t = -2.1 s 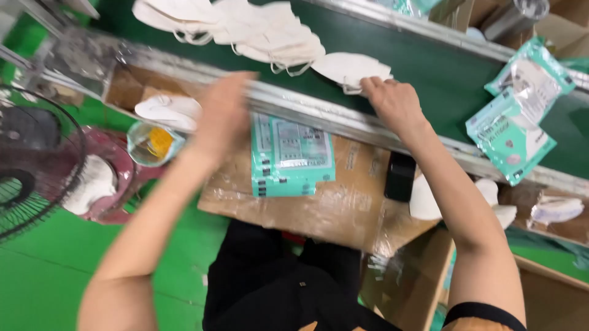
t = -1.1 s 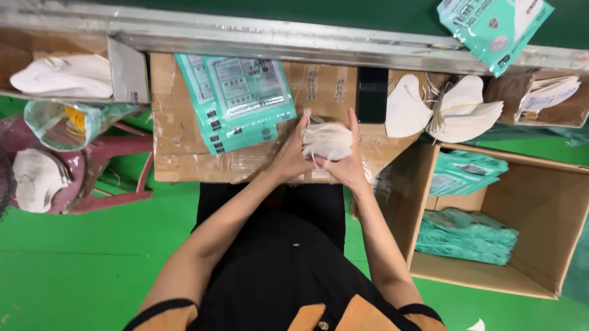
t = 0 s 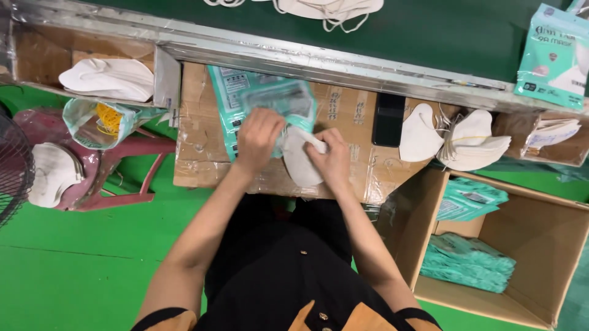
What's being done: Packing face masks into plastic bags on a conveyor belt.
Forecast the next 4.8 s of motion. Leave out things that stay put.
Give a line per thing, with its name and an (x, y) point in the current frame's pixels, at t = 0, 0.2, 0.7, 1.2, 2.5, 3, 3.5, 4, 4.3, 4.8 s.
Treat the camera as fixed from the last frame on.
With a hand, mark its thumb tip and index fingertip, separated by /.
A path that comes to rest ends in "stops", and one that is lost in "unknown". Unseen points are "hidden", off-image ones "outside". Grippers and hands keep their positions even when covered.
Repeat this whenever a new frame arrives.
stack of white face masks: (304, 156) (309, 151) (293, 136) hidden hidden hidden hidden hidden hidden hidden
teal plastic mask bag: (279, 109) (288, 102) (261, 94) (319, 131) (391, 131) (552, 55) stops
stack of white face masks: (331, 6) (331, 6) (331, 6) (331, 6) (331, 6) (343, 32) (342, 161) (348, 164) (344, 159) (342, 162)
left hand: (285, 126)/(284, 124) (300, 155)/(294, 149) (286, 133)/(275, 120) (337, 182)/(341, 167) (349, 123)/(345, 87) (340, 52)/(364, 33) (322, 177)/(326, 121) (335, 180)/(335, 128) (339, 175)/(334, 124) (334, 171)/(329, 125)
right hand: (310, 144)/(315, 140) (317, 138)/(322, 129) (310, 156)/(306, 146) (340, 147)/(344, 139) (395, 124)/(400, 127) (391, 121)/(408, 98) (339, 172)/(350, 140) (344, 181)/(394, 133) (342, 175)/(396, 128) (327, 178)/(372, 138)

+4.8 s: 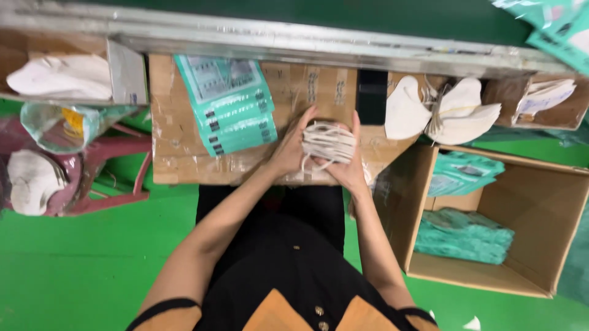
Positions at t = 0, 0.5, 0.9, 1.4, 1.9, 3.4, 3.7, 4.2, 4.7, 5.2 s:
stack of white face masks: (329, 143) (322, 112) (264, 124) (289, 127) (289, 106) hidden hidden hidden hidden hidden
teal plastic mask bag: (221, 81) (213, 87) (205, 97) (278, 73) (253, 73) (316, 157) (315, 145) (543, 14) stops
stack of white face masks: outside outside outside outside outside outside outside outside (338, 136) (325, 147)
left hand: (322, 154)/(312, 106) (239, 102)/(240, 98) (246, 112)/(244, 101) (268, 130)/(251, 112) (274, 126)/(276, 120) (297, 134)/(294, 129) (305, 136)/(304, 131) outside (321, 149)/(332, 119) (324, 171)/(306, 113)
right hand: (314, 161)/(358, 115) (342, 107)/(338, 103) (270, 106)/(269, 107) (302, 114)/(304, 108) (301, 130)/(295, 130) (349, 129)/(351, 129) (329, 140)/(331, 132) (368, 37)/outside (324, 140)/(333, 118) (309, 163)/(347, 116)

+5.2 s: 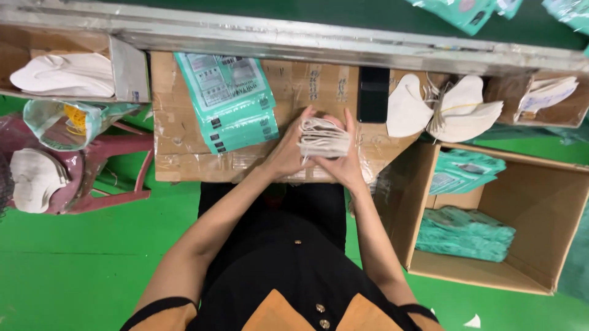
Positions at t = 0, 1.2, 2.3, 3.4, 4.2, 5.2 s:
stack of white face masks: (325, 140) (277, 129) (291, 86) hidden hidden hidden
teal plastic mask bag: (224, 85) (232, 85) (285, 82) (317, 153) (316, 150) outside
stack of white face masks: outside outside outside outside outside (261, 17)
left hand: (324, 165)/(305, 107) (253, 109)/(254, 101) (323, 170)/(323, 175) (283, 129)/(282, 129) (300, 142)/(298, 137) (262, 49)/(282, 30)
right hand: (309, 157)/(347, 109) (284, 118)/(286, 115) (310, 119)/(308, 126) (347, 128)/(349, 127) (324, 139)/(323, 131) (330, 93)/(347, 52)

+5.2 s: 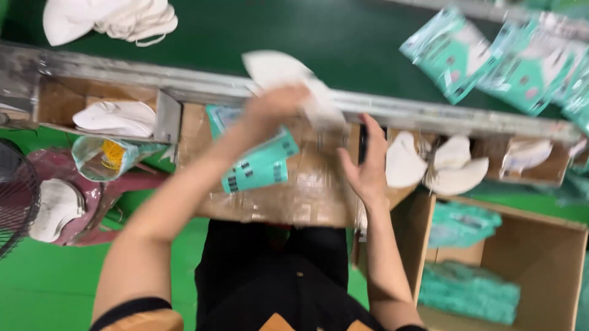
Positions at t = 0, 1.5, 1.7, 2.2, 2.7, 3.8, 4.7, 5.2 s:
stack of white face masks: (293, 87) (303, 158) (295, 161) (308, 171) (336, 158) (315, 141) hidden hidden
teal plastic mask bag: (250, 133) (252, 134) (257, 137) (296, 125) (322, 121) (302, 129) (339, 188) (339, 195)
left hand: (288, 108)/(306, 96) (268, 149)/(270, 143) (278, 154)/(278, 146) (297, 177)/(296, 173) (296, 169)/(294, 152) (311, 173)/(305, 164) (301, 168)/(301, 164) (319, 176)/(317, 173)
right hand: (342, 147)/(358, 116) (319, 148)/(317, 140) (304, 150)/(305, 143) (313, 163)/(318, 153) (351, 151)/(353, 148) (324, 170)/(324, 163) (374, 177)/(374, 173) (372, 173)/(369, 171)

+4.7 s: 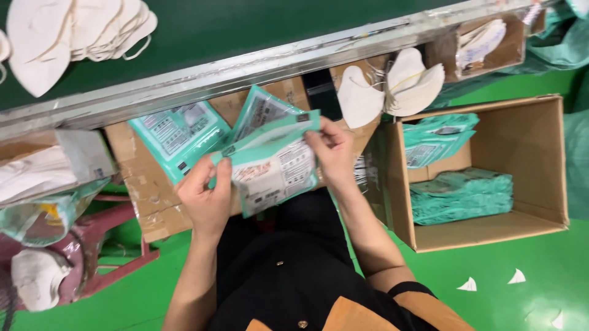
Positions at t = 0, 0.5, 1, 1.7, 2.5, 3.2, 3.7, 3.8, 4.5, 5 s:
teal plastic mask bag: (271, 165) (277, 171) (269, 157) outside hidden hidden hidden hidden hidden hidden
stack of white face masks: hidden hidden (173, 36) (229, 11) (303, 148) (305, 149) (354, 134) (343, 138) (295, 165) (277, 146)
teal plastic mask bag: (265, 110) (265, 110) (265, 110) (265, 110) (265, 110) (265, 110) (272, 124) (275, 121) (252, 128) (217, 115)
left hand: (224, 160)/(223, 156) (243, 162)/(241, 159) (250, 155)/(248, 153) (232, 20)/outside (311, 172)/(282, 121) (307, 162)/(276, 121) (280, 169)/(286, 150) (280, 165)/(287, 153) (292, 167)/(289, 166) (263, 145)/(251, 136)
right hand: (310, 135)/(308, 130) (306, 132)/(303, 130) (283, 144)/(284, 143) (305, 94)/(318, 59) (302, 164)/(317, 120) (312, 160)/(309, 141) (366, 144)/(373, 131) (363, 139)/(362, 136) (305, 149)/(312, 144) (296, 144)/(295, 132)

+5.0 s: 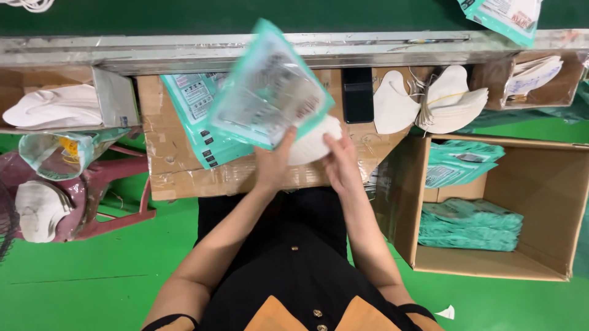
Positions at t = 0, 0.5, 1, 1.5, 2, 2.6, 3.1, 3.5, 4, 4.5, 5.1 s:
teal plastic mask bag: (270, 87) (299, 120) (259, 191) (267, 178) (269, 169) (363, 26) (363, 26) (363, 26) (363, 26) (363, 26) hidden
stack of white face masks: hidden hidden hidden hidden (136, 13) (174, 17) (303, 147) (305, 140) (303, 123) (250, 137) (282, 153)
teal plastic mask bag: (193, 99) (193, 99) (193, 99) (193, 99) (193, 99) (193, 99) (193, 99) (193, 99) (208, 104) (201, 105) (249, 115)
left hand: (293, 130)/(283, 119) (317, 173)/(324, 164) (264, 157)/(260, 149) (261, 153)/(258, 151) (277, 154)/(274, 145) (213, 23)/(217, 8) (302, 174)/(283, 113) (306, 153)/(292, 118) (235, 122)/(231, 115) (228, 128)/(226, 120) (261, 146)/(253, 134)
right hand: (325, 136)/(326, 125) (326, 145)/(328, 137) (343, 137)/(341, 128) (331, 131)/(333, 128) (304, 141)/(307, 129) (300, 109)/(304, 81) (308, 165)/(324, 116) (302, 164)/(334, 120) (320, 118)/(319, 109) (258, 121)/(255, 119) (288, 136)/(302, 117)

